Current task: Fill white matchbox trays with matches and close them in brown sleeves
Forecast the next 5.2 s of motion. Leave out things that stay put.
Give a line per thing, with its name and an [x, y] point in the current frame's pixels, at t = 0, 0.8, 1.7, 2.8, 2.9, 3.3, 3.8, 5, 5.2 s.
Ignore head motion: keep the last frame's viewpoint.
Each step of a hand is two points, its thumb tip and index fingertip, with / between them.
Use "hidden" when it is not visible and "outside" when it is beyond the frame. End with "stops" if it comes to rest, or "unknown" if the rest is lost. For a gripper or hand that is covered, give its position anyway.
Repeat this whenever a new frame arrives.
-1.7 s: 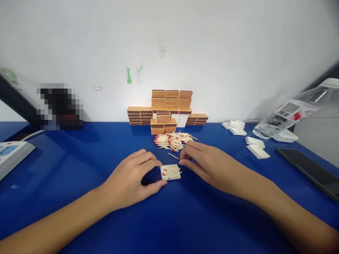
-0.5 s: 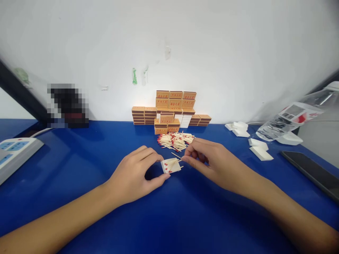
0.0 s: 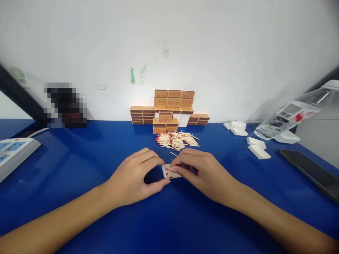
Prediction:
red-tipped match: [175, 155] [175, 155] [175, 155] [175, 155] [175, 155] [175, 155] [175, 155] [173, 171] hidden
right hand: [172, 167]/[173, 171] [177, 176]/[188, 179] [181, 169]/[180, 172] [177, 172]/[184, 179] [177, 172]/[182, 179] [179, 173]/[183, 179] [181, 154]/[183, 157] [178, 165]/[176, 168] [183, 154]/[180, 155]

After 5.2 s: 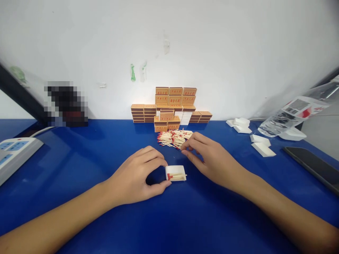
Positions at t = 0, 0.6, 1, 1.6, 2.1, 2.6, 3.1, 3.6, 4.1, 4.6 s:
small bunch of red-tipped matches: hidden [185, 150] [186, 154] [182, 157] [174, 172] [175, 169] hidden hidden hidden hidden
red-tipped match: hidden hidden hidden hidden hidden hidden hidden hidden [177, 147] [174, 168]
left hand: [168, 180]/[170, 170] [169, 182]/[171, 173] [169, 182]/[170, 172] [169, 177]/[168, 168] [168, 178]/[167, 168] [169, 179]/[169, 170] [170, 184]/[170, 174] [170, 187]/[171, 177] [169, 183]/[169, 172] [168, 176]/[167, 167]
right hand: [184, 152]/[182, 154] [185, 150]/[186, 151] [185, 151]/[189, 153] [183, 157]/[187, 163] [181, 170]/[181, 172] [181, 165]/[181, 170] [178, 172]/[176, 175] [176, 175]/[177, 176] [180, 147]/[183, 150] [177, 164]/[177, 166]

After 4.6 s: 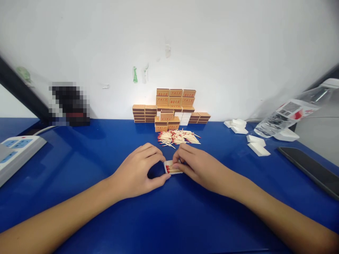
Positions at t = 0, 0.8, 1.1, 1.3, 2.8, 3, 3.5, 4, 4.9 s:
small bunch of red-tipped matches: hidden hidden [169, 143] [169, 144] [173, 166] [174, 167] [175, 169] hidden hidden
right hand: [177, 162]/[177, 164] [175, 148]/[177, 149] [169, 146]/[172, 146] [169, 146]/[173, 146] [179, 162]/[178, 165] [178, 164]/[178, 167] [179, 163]/[178, 168] [182, 163]/[182, 163] [182, 165]/[182, 168]

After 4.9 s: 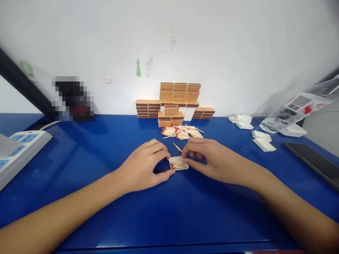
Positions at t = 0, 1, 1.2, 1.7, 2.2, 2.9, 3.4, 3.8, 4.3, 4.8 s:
right hand: [186, 159]/[187, 162] [180, 157]/[180, 160] [181, 161]/[180, 163] [179, 165]/[180, 166] [180, 164]/[181, 166] [180, 165]/[182, 169] [180, 164]/[181, 166] [178, 164]/[182, 165] [184, 147]/[185, 150] [179, 147]/[182, 150]

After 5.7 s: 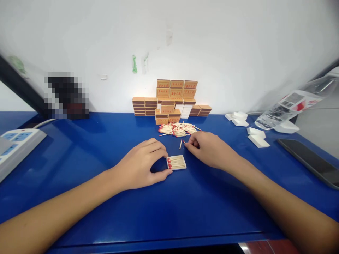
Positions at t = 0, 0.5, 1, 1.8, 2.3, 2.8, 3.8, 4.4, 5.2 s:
red-tipped match: [187, 145] [183, 143] [174, 158] hidden hidden hidden hidden hidden hidden
small bunch of red-tipped matches: hidden hidden hidden hidden [179, 136] [181, 138] [173, 156] [173, 157] hidden
right hand: [186, 144]/[191, 149] [183, 142]/[187, 148] [176, 157]/[181, 162] [179, 153]/[183, 157] [180, 137]/[182, 138] [181, 138]/[185, 140] [175, 155]/[175, 158] [177, 155]/[177, 158] [173, 157]/[176, 159]

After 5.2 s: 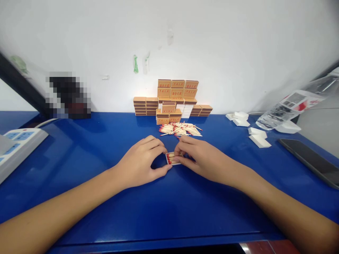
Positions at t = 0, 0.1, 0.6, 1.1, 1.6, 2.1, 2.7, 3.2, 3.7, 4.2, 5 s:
small bunch of red-tipped matches: hidden hidden hidden [182, 139] [184, 143] [185, 145] [176, 155] [176, 157] hidden hidden hidden
right hand: [175, 157]/[178, 159] [175, 156]/[178, 158] [176, 158]/[176, 160] [186, 141]/[185, 142] [186, 142]/[189, 146] [188, 143]/[191, 149] [181, 154]/[180, 156] [181, 159]/[182, 161] [179, 157]/[179, 158] [175, 160]/[175, 161] [179, 158]/[180, 160]

